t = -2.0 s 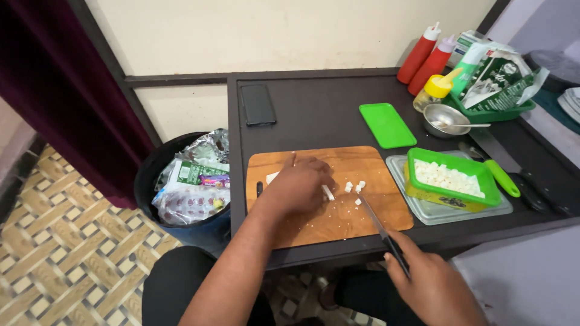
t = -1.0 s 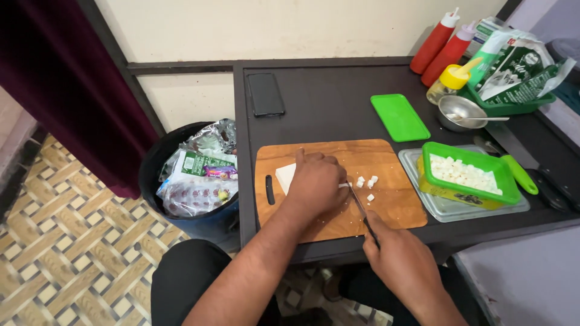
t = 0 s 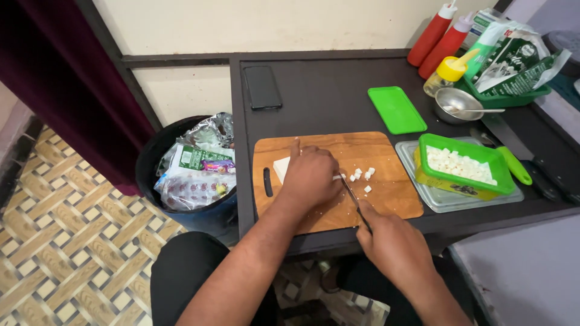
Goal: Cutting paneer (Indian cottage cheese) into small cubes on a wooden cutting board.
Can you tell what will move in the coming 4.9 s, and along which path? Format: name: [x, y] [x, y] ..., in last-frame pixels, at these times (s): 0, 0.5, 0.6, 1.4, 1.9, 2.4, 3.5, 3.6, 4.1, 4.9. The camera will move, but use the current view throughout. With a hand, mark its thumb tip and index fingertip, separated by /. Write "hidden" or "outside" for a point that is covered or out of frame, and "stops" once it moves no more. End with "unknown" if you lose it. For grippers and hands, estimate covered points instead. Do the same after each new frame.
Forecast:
small black-handled knife: [358, 208] [364, 211] [357, 211] [365, 218] [353, 210] [360, 216] [386, 207] [386, 207] [359, 204] [373, 211]
white paneer block: [282, 168] [282, 168] [282, 168] [282, 168] [282, 168] [282, 168] [282, 168] [282, 168] [305, 169] hidden
left hand: [340, 180]/[332, 176] [332, 185]/[326, 180] [332, 184]/[326, 180] [329, 186]/[324, 181] [328, 181]/[324, 180] [328, 186]/[320, 183] [340, 190]/[350, 171] [340, 189]/[353, 170] [314, 182]/[310, 161] [316, 184]/[318, 163]
right hand: [362, 228]/[363, 201] [368, 232]/[371, 206] [361, 232]/[364, 206] [370, 239]/[372, 211] [357, 229]/[360, 204] [367, 239]/[368, 214] [394, 236]/[387, 198] [396, 235]/[390, 199] [367, 224]/[370, 204] [378, 232]/[379, 204]

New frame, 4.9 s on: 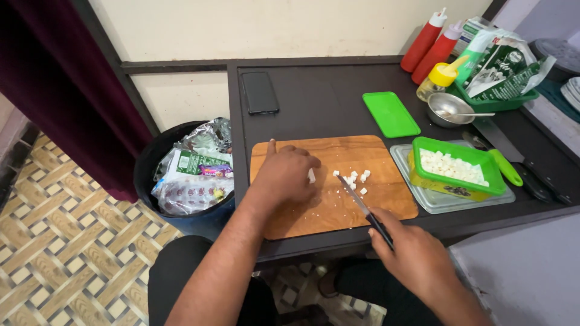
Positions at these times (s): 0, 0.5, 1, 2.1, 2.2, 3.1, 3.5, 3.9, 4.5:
small black-handled knife: [368, 214] [374, 215] [356, 222] [348, 212] [347, 214] [345, 214] [351, 224] [340, 218] [344, 225]
thin paneer strip: [312, 176] [323, 176] [325, 176] [322, 182] [322, 182] [318, 185] [316, 185] [314, 187] [310, 188]
left hand: [312, 187]/[314, 166] [322, 182]/[317, 177] [319, 186]/[322, 169] [322, 187]/[318, 181] [323, 185]/[319, 181] [320, 190]/[317, 184] [317, 193]/[312, 183] [313, 195]/[311, 187] [313, 194]/[308, 187]
right hand: [373, 235]/[375, 206] [375, 232]/[378, 208] [358, 241]/[358, 214] [353, 230]/[352, 205] [351, 231]/[352, 208] [349, 231]/[350, 209] [359, 243]/[357, 217] [345, 236]/[347, 209] [352, 245]/[352, 222]

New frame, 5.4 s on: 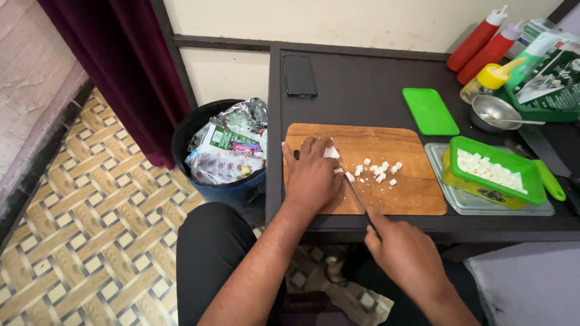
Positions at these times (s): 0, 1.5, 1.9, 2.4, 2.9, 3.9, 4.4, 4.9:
small black-handled knife: [366, 212] [434, 174] [429, 153] stops
handful of paneer cubes: [376, 171] [376, 171] [376, 171] [375, 170] [374, 165] [494, 150] hidden hidden
left hand: [339, 175]/[336, 171] [359, 157]/[366, 148] [345, 138]/[353, 128] [346, 137]/[354, 129] [350, 141]/[357, 133] stops
right hand: [369, 231]/[371, 210] [427, 190]/[431, 167] [395, 173]/[389, 152] [362, 174]/[362, 165] [374, 178]/[365, 162] [502, 152]/[487, 141] [498, 167]/[491, 158] [429, 150]/[420, 143]

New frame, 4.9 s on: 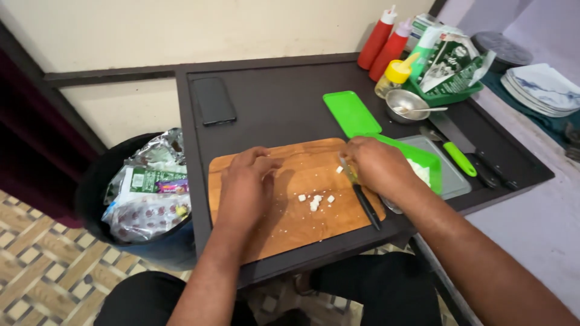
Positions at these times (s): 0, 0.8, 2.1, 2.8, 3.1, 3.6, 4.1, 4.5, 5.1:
small bunch of paneer cubes: [315, 201] [315, 201] [306, 203] [431, 146] hidden hidden hidden hidden hidden
left hand: [270, 175]/[278, 163] [267, 176]/[275, 165] [266, 180]/[276, 169] [316, 207]/[309, 190] [318, 195]/[316, 189] [323, 195]/[324, 188] [402, 145]/[408, 137] [344, 132]/[355, 118] [258, 203]/[244, 171]
right hand: [352, 162]/[343, 156] [335, 190]/[326, 181] [308, 210]/[304, 205] [437, 140]/[428, 138] [403, 161]/[396, 149] [363, 189]/[352, 180] [363, 196]/[348, 184] [401, 281]/[393, 281] [360, 194]/[360, 182]

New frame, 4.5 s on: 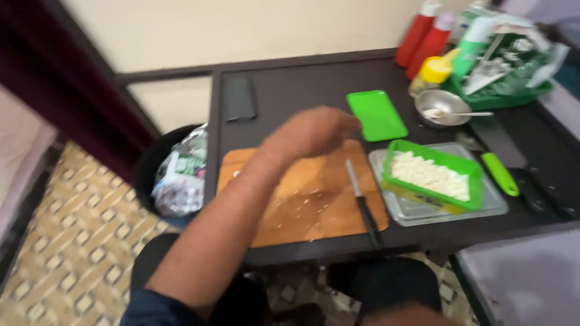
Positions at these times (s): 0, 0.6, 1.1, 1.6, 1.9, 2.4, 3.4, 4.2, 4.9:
small black-handled knife: [360, 197] [360, 197] [356, 200] [282, 204] [277, 205] [273, 206] [267, 204] [261, 206] [293, 220]
white paneer block: [237, 174] [238, 189] [246, 187] [249, 189] [250, 190] [251, 191] [252, 188] [259, 187] [261, 187]
paneer slice: hidden hidden hidden hidden hidden hidden [253, 186] [253, 186] [280, 193]
left hand: [344, 141]/[359, 126] [247, 201]/[240, 169] [255, 200]/[249, 171] [258, 203]/[252, 174] [257, 203]/[252, 176] [257, 203]/[251, 178] [255, 202]/[248, 181] [257, 202]/[251, 177] [259, 201]/[254, 176]
right hand: [332, 305]/[330, 303] [333, 208]/[340, 195] [353, 226]/[365, 216] [281, 225]/[290, 205] [277, 225]/[284, 204] [275, 224]/[283, 205] [275, 224]/[282, 207] [275, 227]/[283, 213] [308, 239]/[314, 218]

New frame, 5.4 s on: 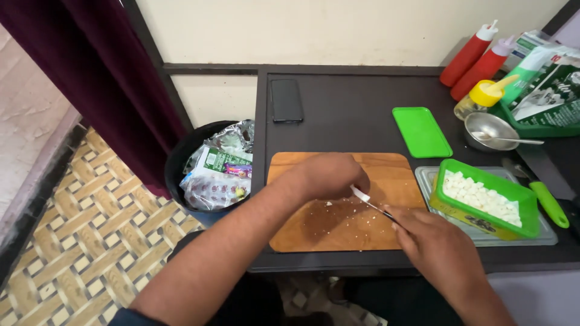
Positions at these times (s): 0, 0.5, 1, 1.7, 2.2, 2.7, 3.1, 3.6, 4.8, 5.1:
small black-handled knife: [382, 211] [392, 194] [377, 199] [377, 199] [377, 199] [377, 199] [380, 195] [387, 213] [377, 222] [388, 241]
paneer slice: [361, 194] [333, 201] [312, 213] [314, 215] [329, 213] [348, 197] [351, 196] [359, 189] [363, 191] [366, 197]
left hand: [349, 191]/[363, 192] [319, 205]/[336, 195] [294, 224]/[311, 202] [319, 230]/[318, 202] [335, 227]/[335, 201] [347, 214]/[349, 185] [357, 209]/[354, 191] [364, 204]/[357, 190] [365, 206]/[358, 196] [365, 209]/[359, 195]
right hand: [397, 230]/[387, 206] [386, 212]/[388, 191] [333, 205]/[325, 200] [350, 210]/[350, 203] [378, 263]/[374, 261] unknown

